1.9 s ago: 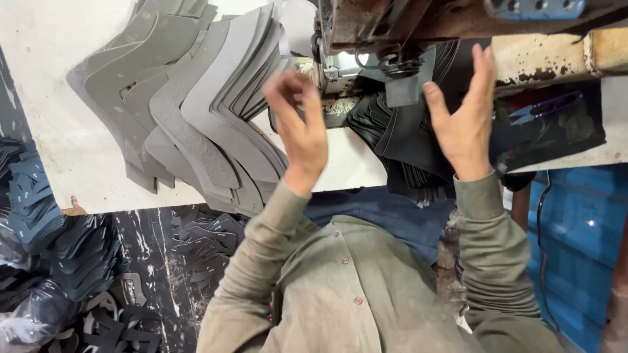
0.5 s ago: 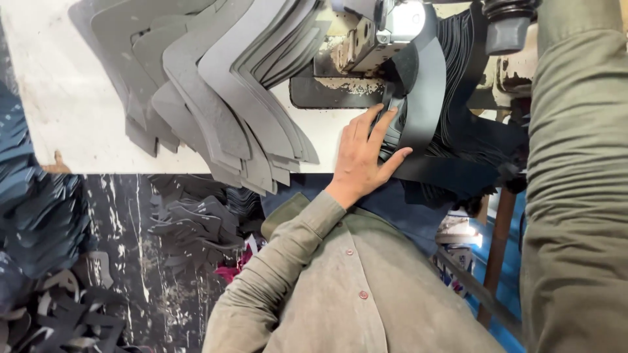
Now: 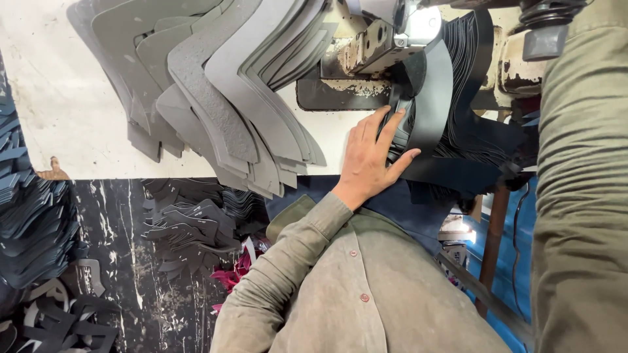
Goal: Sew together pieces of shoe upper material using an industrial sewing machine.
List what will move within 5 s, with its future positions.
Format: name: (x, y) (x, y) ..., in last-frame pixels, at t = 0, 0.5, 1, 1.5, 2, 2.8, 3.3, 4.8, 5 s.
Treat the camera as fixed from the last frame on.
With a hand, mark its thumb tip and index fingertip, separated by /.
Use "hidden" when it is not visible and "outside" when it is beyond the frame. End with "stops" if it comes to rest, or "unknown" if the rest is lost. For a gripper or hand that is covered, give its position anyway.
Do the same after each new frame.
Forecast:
grey V-shaped shoe piece: (224, 74) (224, 74) (224, 74) (227, 73) (291, 133) (358, 130) (349, 118) (385, 53) (382, 57)
black V-shaped shoe piece: (429, 129) (429, 129) (414, 139) (425, 137) (387, 122) hidden hidden (339, 64) (339, 30)
left hand: (416, 151)/(399, 110) (411, 148)/(393, 106) (399, 144)/(386, 109) (241, 81)/(217, 69) (281, 144)/(284, 144) (380, 73)/(387, 40) (378, 38)/(377, 20) (386, 37)/(381, 3) (382, 7)/outside

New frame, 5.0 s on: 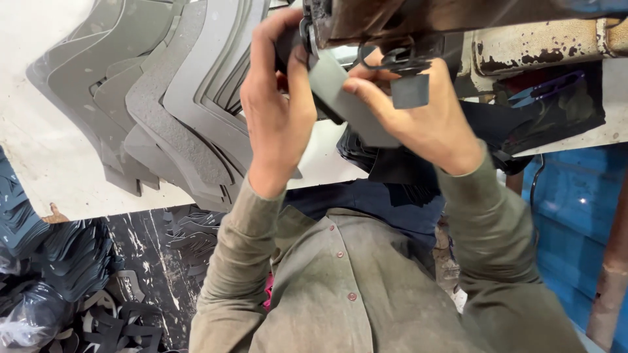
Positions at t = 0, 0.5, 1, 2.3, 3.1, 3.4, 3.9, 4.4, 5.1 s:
grey V-shaped shoe piece: (330, 80) (308, 84) (301, 72) hidden hidden hidden hidden hidden hidden
black V-shaped shoe piece: (286, 51) (283, 84) hidden hidden hidden hidden hidden hidden hidden
grey V-shaped shoe piece: (180, 101) (180, 101) (180, 101) (180, 101) (172, 115) (288, 143) (319, 189) (307, 167) (305, 160)
black V-shaped shoe piece: hidden hidden hidden (399, 152) (360, 146) (294, 198) (334, 257) (282, 120) (280, 104)
left hand: (299, 48)/(294, 18) (307, 77)/(296, 43) (306, 92)/(297, 53) outside (168, 142)/(164, 136) (262, 184)/(268, 179) (305, 141)/(318, 104) (311, 113)/(309, 80) (320, 97)/(305, 61)
right hand: (349, 86)/(356, 82) (330, 112)/(324, 114) (329, 89)/(322, 90) (393, 168)/(415, 160) (370, 165)/(368, 164) (295, 194)/(294, 184) (333, 226)/(335, 222) (307, 202)/(306, 200) (319, 181)/(317, 174)

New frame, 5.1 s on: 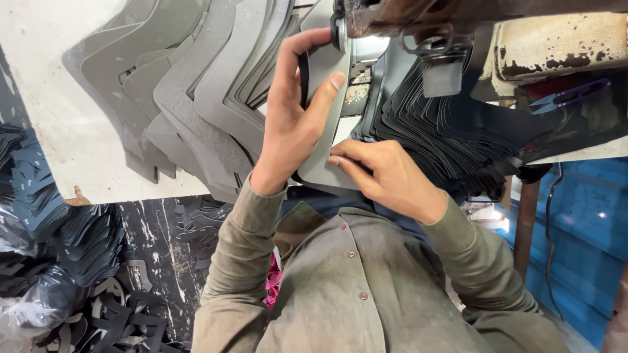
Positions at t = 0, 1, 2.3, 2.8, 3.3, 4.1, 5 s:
grey V-shaped shoe piece: (320, 147) (340, 84) (343, 90) (344, 111) (343, 115) (324, 122) (331, 96)
black V-shaped shoe piece: (303, 83) (361, 111) (349, 111) hidden hidden (355, 151) (352, 124)
left hand: (342, 79)/(329, 42) (341, 94)/(321, 60) (323, 30)/(328, 5) (328, 60)/(321, 32) (325, 73)/(315, 34) (340, 137)/(321, 93) (335, 112)/(316, 71)
right hand: (336, 164)/(333, 157) (374, 74)/(388, 68) unknown

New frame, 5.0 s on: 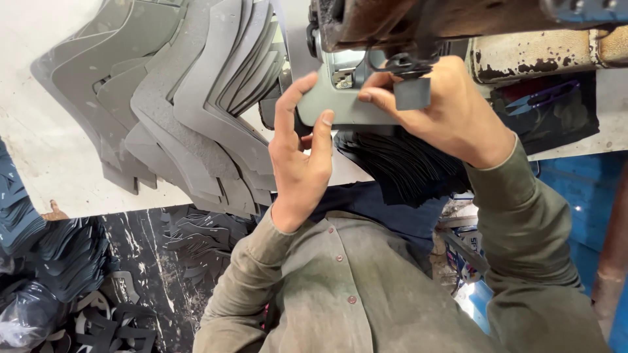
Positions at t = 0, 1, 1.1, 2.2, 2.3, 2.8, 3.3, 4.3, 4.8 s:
grey V-shaped shoe piece: (326, 101) (324, 84) (322, 82) (296, 37) (300, 38) hidden hidden hidden hidden
black V-shaped shoe piece: (348, 128) (294, 74) (292, 72) hidden hidden hidden hidden hidden hidden
grey V-shaped shoe piece: (190, 108) (190, 108) (190, 108) (190, 108) (190, 108) (190, 108) (190, 108) (190, 108) (215, 127)
stack of black shoe pieces: (412, 155) (412, 155) (412, 155) (412, 155) (412, 155) (410, 150) (424, 148) stops
left hand: (330, 116)/(311, 76) (315, 64)/(306, 35) (313, 67)/(304, 38) (308, 49)/(299, 16) (311, 75)/(290, 51) (373, 175)/(358, 145) (373, 179)/(354, 150) (235, 114)/(196, 90) (232, 133)/(202, 124)
right hand: (367, 98)/(375, 88) (339, 113)/(333, 111) (336, 114)/(330, 114) (423, 107)/(421, 92) (452, 119)/(474, 83) (412, 158)/(444, 98) (387, 188)/(395, 145) (394, 180)/(394, 144) (409, 140)/(416, 137)

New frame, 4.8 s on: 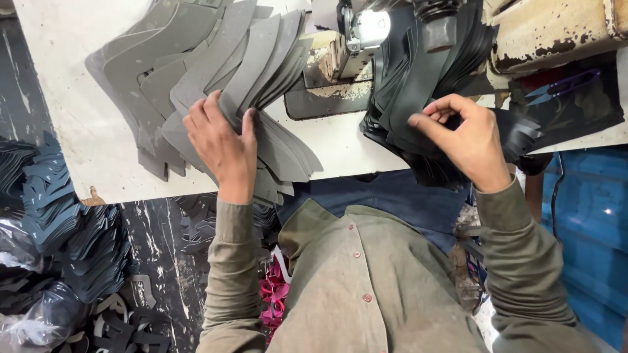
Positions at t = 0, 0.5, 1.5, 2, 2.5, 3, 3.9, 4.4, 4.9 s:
grey V-shaped shoe piece: (234, 106) (219, 103) (341, 136) (330, 123) (337, 117) (347, 76) (358, 40) (358, 41) (351, 45)
black V-shaped shoe piece: (410, 123) (404, 129) (359, 106) (317, 50) (321, 47) (331, 95) (325, 51) (328, 9) (330, 4)
left hand: (250, 109)/(222, 98) (221, 107)/(206, 103) (345, 81)/(344, 49) (343, 42)/(340, 25) (350, 39)/(339, 10) (358, 93)/(340, 58) (349, 42)/(334, 8) (344, 16)/outside (338, 13)/outside
right hand: (420, 115)/(427, 114) (420, 137)/(414, 126) (337, 176)/(337, 176) (332, 154)/(328, 153) (354, 118)/(352, 118) (376, 63)/(376, 58) (406, 36)/(398, 30) (375, 59)/(375, 58) (364, 69)/(364, 71)

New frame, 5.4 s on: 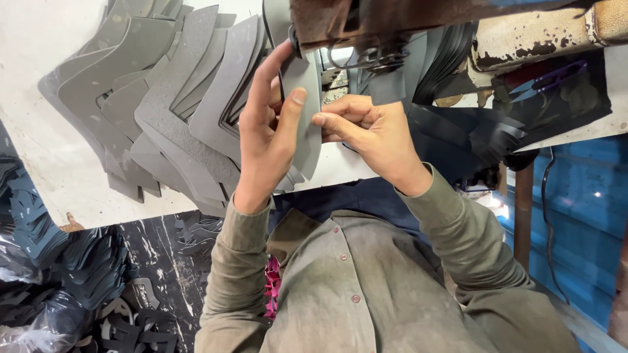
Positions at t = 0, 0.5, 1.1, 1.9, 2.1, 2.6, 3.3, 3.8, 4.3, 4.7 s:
grey V-shaped shoe piece: (302, 80) (295, 82) (279, 52) hidden hidden hidden hidden hidden hidden hidden
grey V-shaped shoe piece: (204, 126) (204, 126) (204, 126) (200, 124) (170, 132) (242, 166) (315, 182) (303, 162) (302, 170) (313, 160)
black V-shaped shoe piece: hidden hidden hidden (404, 141) (371, 163) (220, 222) (300, 173) (255, 111) (258, 118) (301, 214)
left hand: (297, 93)/(283, 51) (292, 100)/(281, 59) (295, 60)/(289, 40) (216, 136)/(183, 125) (186, 132)/(147, 123) (214, 195)/(218, 185) (292, 141)/(297, 103) (297, 97)/(297, 73) (309, 97)/(296, 58) (303, 114)/(288, 79)
right hand: (327, 120)/(318, 117) (318, 122)/(311, 121) (339, 100)/(332, 103) (420, 129)/(432, 124) (404, 152)/(403, 138) (282, 189)/(283, 186) (317, 222)/(318, 216) (301, 201)/(301, 200) (315, 191)/(317, 187) (326, 157)/(328, 158)

